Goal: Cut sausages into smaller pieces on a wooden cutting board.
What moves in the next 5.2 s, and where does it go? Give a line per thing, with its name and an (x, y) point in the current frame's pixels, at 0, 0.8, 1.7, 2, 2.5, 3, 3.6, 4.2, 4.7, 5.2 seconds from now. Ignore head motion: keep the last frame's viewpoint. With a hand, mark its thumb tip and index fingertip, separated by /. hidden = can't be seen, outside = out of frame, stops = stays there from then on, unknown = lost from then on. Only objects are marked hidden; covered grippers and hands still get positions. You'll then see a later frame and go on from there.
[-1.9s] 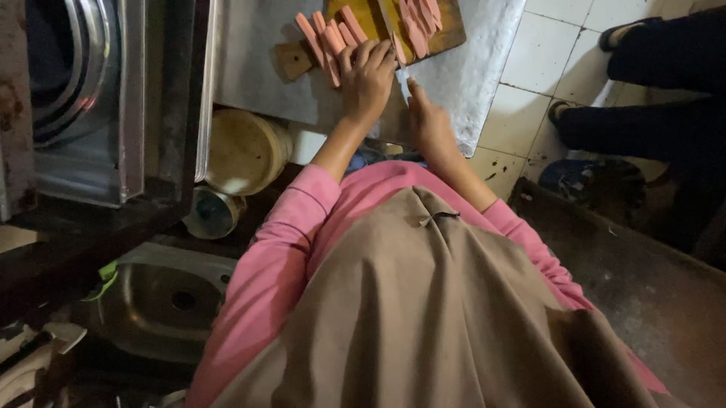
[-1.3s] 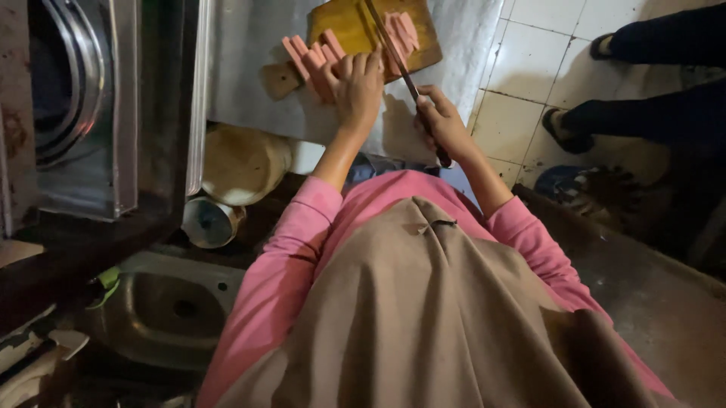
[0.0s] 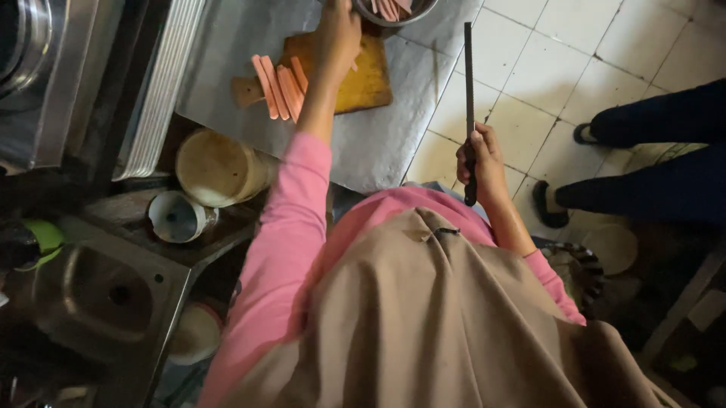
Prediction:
long kitchen knife with black handle: (470, 112) (478, 114) (479, 120) (451, 118) (423, 123) (387, 98) (393, 101) (383, 79) (409, 121) (394, 106)
pink sausage: (301, 77) (301, 77) (314, 80) (318, 81) (348, 69) (370, 80) stops
left hand: (353, 16)/outside (360, 62)/(339, 35) (297, 70)/(293, 50) (314, 90)/(297, 84) (354, 75)/(343, 83) (370, 82)/(363, 53) (373, 79)/(364, 56) (373, 83)/(363, 52) (371, 84)/(356, 50) (372, 79)/(364, 60)
right hand: (476, 134)/(470, 128) (484, 132)/(477, 125) (484, 135)/(479, 125) (460, 138)/(456, 128) (432, 145)/(425, 126) (401, 128)/(393, 108) (410, 137)/(399, 113) (405, 116)/(391, 85) (427, 155)/(420, 133) (408, 130)/(400, 114)

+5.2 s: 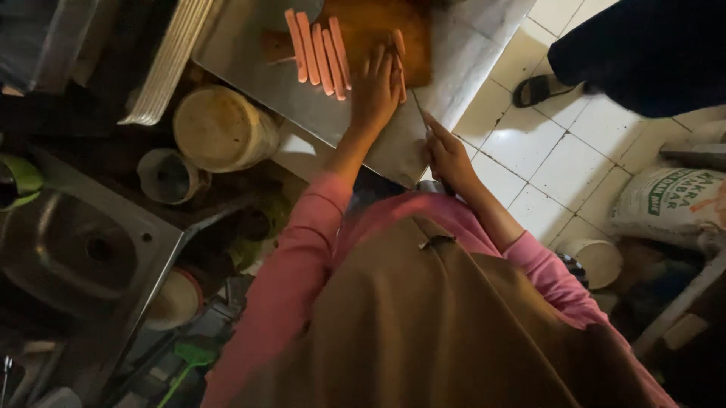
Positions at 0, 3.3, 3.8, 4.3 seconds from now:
long kitchen knife with black handle: (420, 107) (436, 90) (442, 109) (451, 111)
right hand: (432, 135)/(423, 116) (448, 125)/(442, 94) (452, 140)/(450, 117) (465, 150)/(460, 121)

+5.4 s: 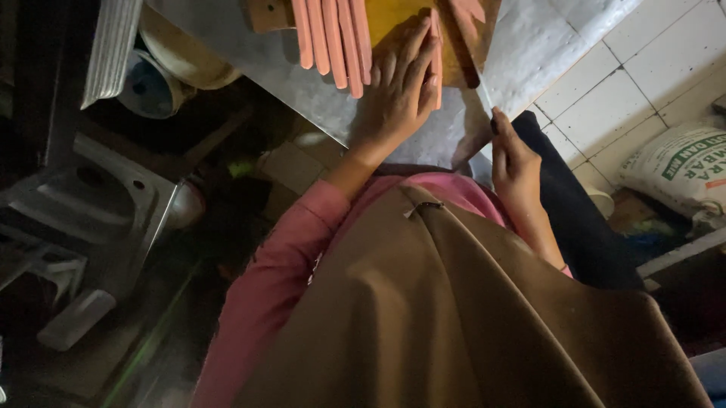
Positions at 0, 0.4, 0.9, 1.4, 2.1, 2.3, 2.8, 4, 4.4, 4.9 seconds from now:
long kitchen knife with black handle: (482, 95) (471, 103) (469, 106) (459, 95) (468, 98) (477, 116) (471, 101) (467, 87) (458, 96) (456, 97)
left hand: (438, 78)/(434, 35) (438, 75)/(432, 36) (439, 67)/(435, 33) (439, 70)/(435, 32) (440, 70)/(435, 35) (443, 66)/(436, 28) (446, 46)/(443, 11) (441, 42)/(439, 15) (440, 39)/(434, 13) (437, 40)/(433, 10)
right hand: (498, 147)/(496, 115) (487, 154)/(482, 124) (486, 160)/(480, 126) (478, 152)/(473, 118) (486, 150)/(483, 120) (494, 165)/(492, 139) (480, 147)/(477, 120) (480, 136)/(479, 106) (469, 140)/(465, 113) (465, 144)/(464, 117)

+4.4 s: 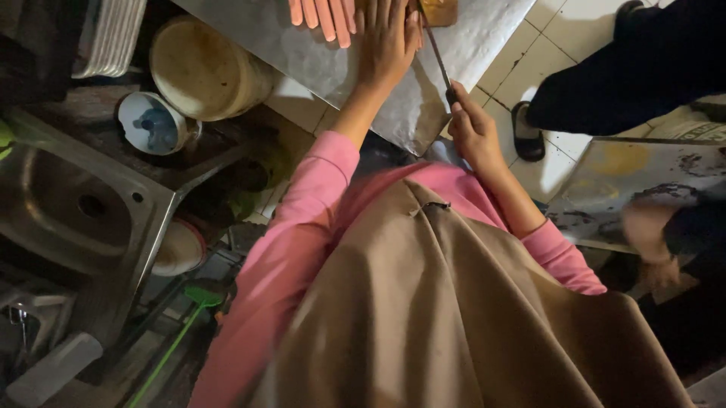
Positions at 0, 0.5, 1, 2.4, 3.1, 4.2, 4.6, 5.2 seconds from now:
long kitchen knife with black handle: (441, 68) (439, 70) (438, 70) (431, 56) (431, 36) (424, 62) (414, 50) (432, 38)
pink sausage: (417, 25) (419, 27) (416, 27) (407, 9) (404, 1) (393, 2) stops
left hand: (417, 16)/outside (414, 18)/outside (411, 21)/outside (409, 34)/(403, 2) (403, 36)/outside (400, 32)/(394, 24) (398, 35)/(393, 17) (399, 36)/(395, 9)
right hand: (456, 110)/(450, 85) (453, 114)/(449, 89) (453, 111)/(446, 87) (449, 112)/(446, 81) (443, 91)/(443, 59) (446, 110)/(441, 80) (440, 107)/(430, 75) (443, 78)/(439, 53)

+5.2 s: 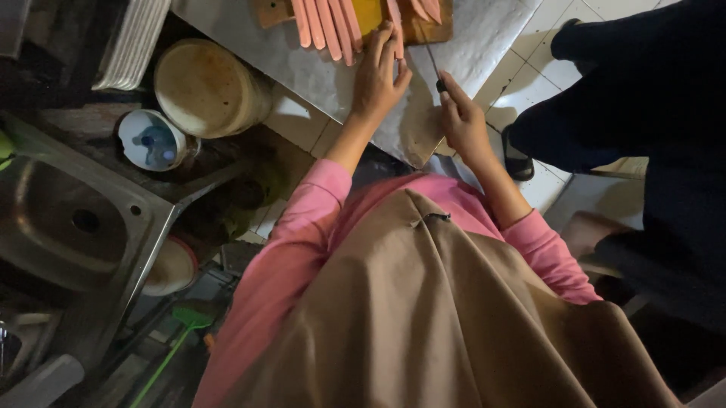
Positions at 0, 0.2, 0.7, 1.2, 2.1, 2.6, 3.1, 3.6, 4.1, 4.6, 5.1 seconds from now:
long kitchen knife with black handle: (433, 62) (425, 78) (417, 76) (428, 53) (418, 74) (436, 62) (423, 73) (426, 68) (425, 76) (430, 46) (430, 59)
pink sausage: (397, 32) (397, 33) (397, 35) (397, 34) (403, 33) (404, 29) (405, 32) (402, 31) (404, 34) (404, 25) (406, 15)
left hand: (402, 60)/(398, 36) (403, 60)/(400, 35) (402, 59)/(399, 34) (403, 58)/(398, 35) (406, 58)/(404, 35) (408, 55)/(405, 31) (403, 53)/(404, 33) (406, 51)/(404, 37) (403, 54)/(404, 37) (409, 48)/(407, 30) (410, 37)/(406, 21)
right hand: (444, 99)/(440, 75) (440, 112)/(438, 90) (439, 114)/(430, 85) (445, 106)/(440, 70) (436, 116)/(429, 87) (454, 105)/(449, 76) (437, 110)/(433, 86) (442, 109)/(434, 80) (440, 113)/(434, 88) (446, 106)/(444, 69) (443, 105)/(441, 75)

